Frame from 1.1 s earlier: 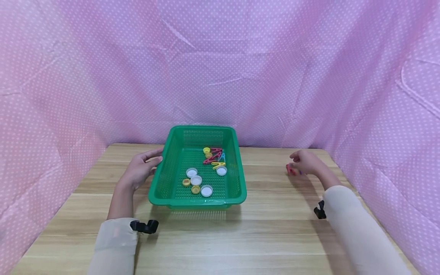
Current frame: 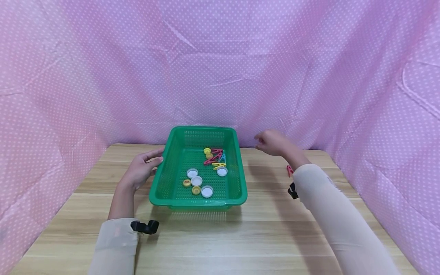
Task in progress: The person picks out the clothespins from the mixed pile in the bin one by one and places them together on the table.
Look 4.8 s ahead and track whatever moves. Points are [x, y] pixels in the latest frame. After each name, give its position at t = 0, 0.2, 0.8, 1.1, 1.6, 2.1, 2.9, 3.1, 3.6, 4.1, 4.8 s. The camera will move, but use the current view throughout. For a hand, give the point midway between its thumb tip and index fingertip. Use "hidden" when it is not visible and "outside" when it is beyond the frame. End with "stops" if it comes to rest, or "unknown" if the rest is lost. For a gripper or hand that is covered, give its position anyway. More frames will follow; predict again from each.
red clothespin: [211, 161] [211, 161] [211, 161] [211, 161] [211, 161] [211, 161] [208, 162] [207, 163] [203, 166] stops
right hand: [254, 143] [242, 142] [220, 143] [212, 150] [204, 157] [205, 158] [205, 161] [204, 163] [204, 159] [205, 157] [203, 166]

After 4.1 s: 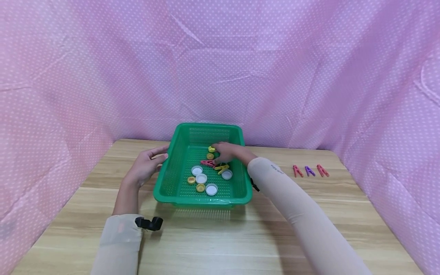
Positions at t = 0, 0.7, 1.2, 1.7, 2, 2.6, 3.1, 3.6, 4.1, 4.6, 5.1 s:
blue clothespin: [227, 160] [227, 160] [227, 160] [227, 160] [227, 160] [215, 163] [212, 164] [213, 165] [214, 165] [212, 161] [211, 158]
red clothespin: [208, 163] [208, 163] [208, 167] [200, 175] stops
right hand: [209, 154] [208, 164] [207, 161] [208, 169] [208, 160] [208, 168] [207, 167] [210, 168] [214, 170] [212, 165] [210, 161]

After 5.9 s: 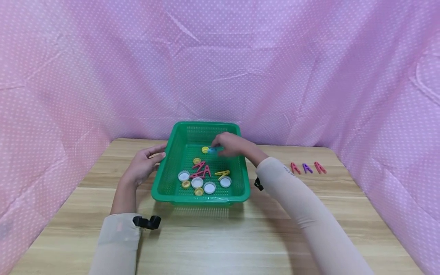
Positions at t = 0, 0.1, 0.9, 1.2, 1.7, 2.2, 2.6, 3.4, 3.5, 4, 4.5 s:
blue clothespin: [214, 150] [215, 148] [240, 144] [251, 145] [263, 150] [273, 154] [278, 158] [283, 163] stops
right hand: [212, 152] [214, 151] [239, 147] [251, 149] [263, 153] [272, 158] [277, 162] [281, 167] [282, 168] [284, 167] [281, 169]

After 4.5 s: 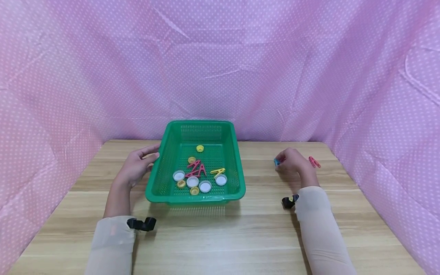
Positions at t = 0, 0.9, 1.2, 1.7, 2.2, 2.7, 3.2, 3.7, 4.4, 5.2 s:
yellow clothespin: [218, 172] [218, 172] [218, 172] [218, 172] [218, 172] [218, 172] [218, 172] [218, 172] [210, 169] [209, 166]
right hand: [275, 165] [276, 161] [273, 156] [260, 148] [240, 148] [219, 157] [210, 169] [215, 169] [208, 167] [202, 172]

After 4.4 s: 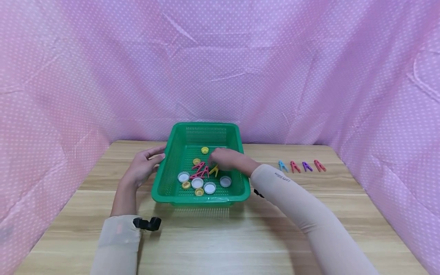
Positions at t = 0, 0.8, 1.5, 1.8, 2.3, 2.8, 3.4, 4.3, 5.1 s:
yellow clothespin: [214, 170] [214, 168] [213, 168] [213, 167] [211, 166] [207, 163] [207, 160] [223, 149] [259, 144]
right hand: [213, 168] [207, 174] [208, 171] [210, 173] [211, 170] [206, 167] [205, 163] [221, 152] [257, 147]

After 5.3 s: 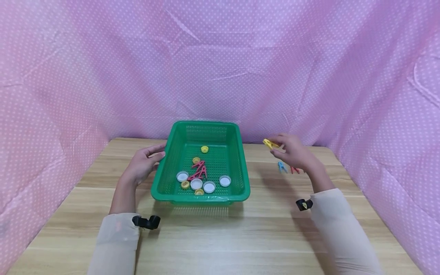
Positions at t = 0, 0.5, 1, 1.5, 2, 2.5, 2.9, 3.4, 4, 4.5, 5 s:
yellow clothespin: [270, 144] [295, 149] [315, 160] [328, 170] [330, 175] [328, 179] [329, 180] stops
right hand: [268, 147] [295, 151] [313, 162] [326, 173] [329, 180] [327, 183] [328, 185] [330, 177] [304, 158] [280, 151] [257, 149]

